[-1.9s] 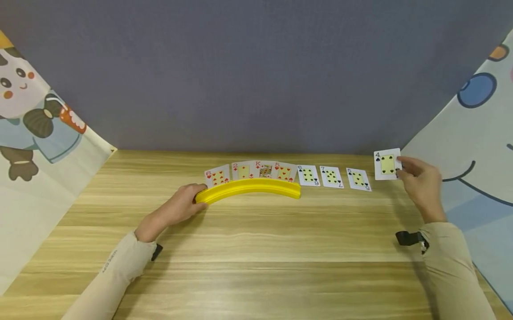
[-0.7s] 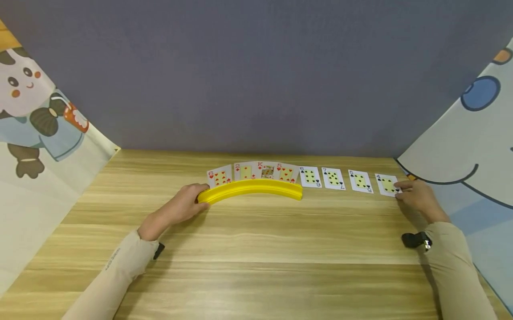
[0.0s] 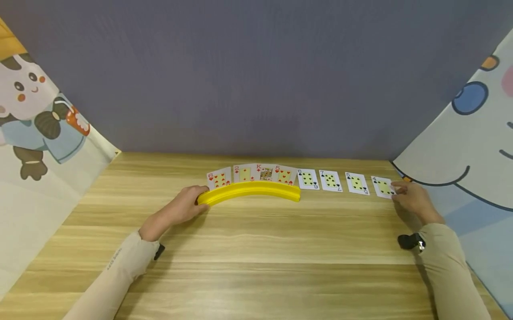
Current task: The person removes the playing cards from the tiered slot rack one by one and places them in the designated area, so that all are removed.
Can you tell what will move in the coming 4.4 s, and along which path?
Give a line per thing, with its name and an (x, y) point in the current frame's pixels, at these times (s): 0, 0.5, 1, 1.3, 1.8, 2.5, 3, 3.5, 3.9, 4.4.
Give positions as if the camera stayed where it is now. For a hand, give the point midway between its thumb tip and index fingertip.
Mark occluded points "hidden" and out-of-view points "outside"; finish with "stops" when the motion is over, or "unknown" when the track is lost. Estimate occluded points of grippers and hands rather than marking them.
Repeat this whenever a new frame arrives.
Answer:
five of hearts playing card: (284, 176) (284, 176) (284, 176) (284, 176) (284, 176) (284, 176) (286, 173) (291, 170) (298, 175) (308, 185)
right hand: (398, 190) (389, 175) (365, 169) (341, 170) (311, 169) (293, 177) (295, 175) (301, 169) (308, 171) (318, 181)

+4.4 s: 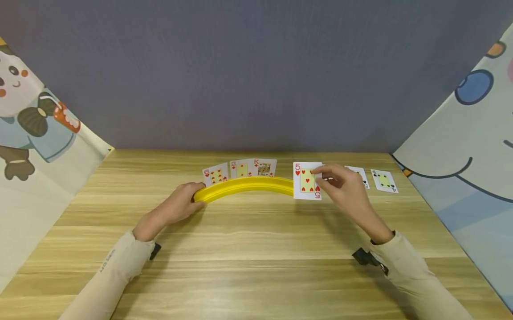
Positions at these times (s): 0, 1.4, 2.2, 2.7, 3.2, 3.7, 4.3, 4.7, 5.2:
five of hearts playing card: (308, 180) (310, 203) stops
right hand: (318, 177) (320, 203) (319, 203) (313, 190) (284, 170) (271, 171) (273, 171) (273, 170) (278, 167)

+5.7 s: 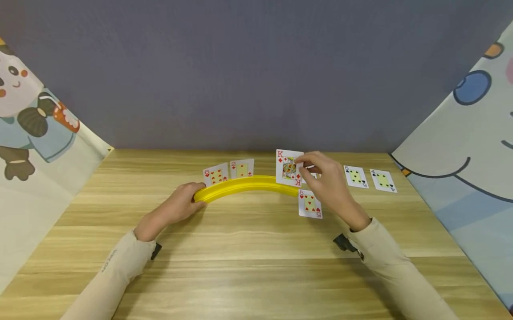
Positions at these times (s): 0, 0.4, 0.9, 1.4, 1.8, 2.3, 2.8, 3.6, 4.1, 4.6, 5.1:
king of diamonds playing card: (289, 168) (318, 174) (335, 181) (337, 194) (336, 201) (336, 204) stops
right hand: (300, 166) (330, 172) (348, 179) (347, 192) (342, 202) (343, 207) (343, 209) (338, 205) (304, 185) (273, 176) (250, 170)

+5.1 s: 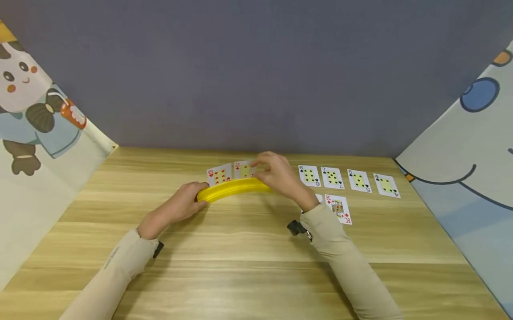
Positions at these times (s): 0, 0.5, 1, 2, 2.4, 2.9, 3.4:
two of diamonds playing card: (245, 170) (245, 172) (244, 171) (256, 166) (270, 168) (298, 174) (328, 179)
right hand: (253, 171) (251, 176) (250, 176) (263, 169) (278, 171) (308, 177) (340, 184)

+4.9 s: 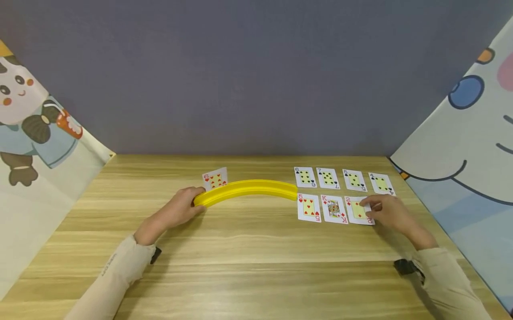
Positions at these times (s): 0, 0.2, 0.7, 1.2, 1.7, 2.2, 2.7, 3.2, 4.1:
six of hearts playing card: (216, 180) (216, 180) (216, 180) (216, 180) (216, 180) (215, 180) (222, 170) (241, 167) (318, 181)
right hand: (367, 211) (367, 212) (366, 213) (335, 194) (242, 183) (222, 183) (229, 173) (249, 168) (328, 183)

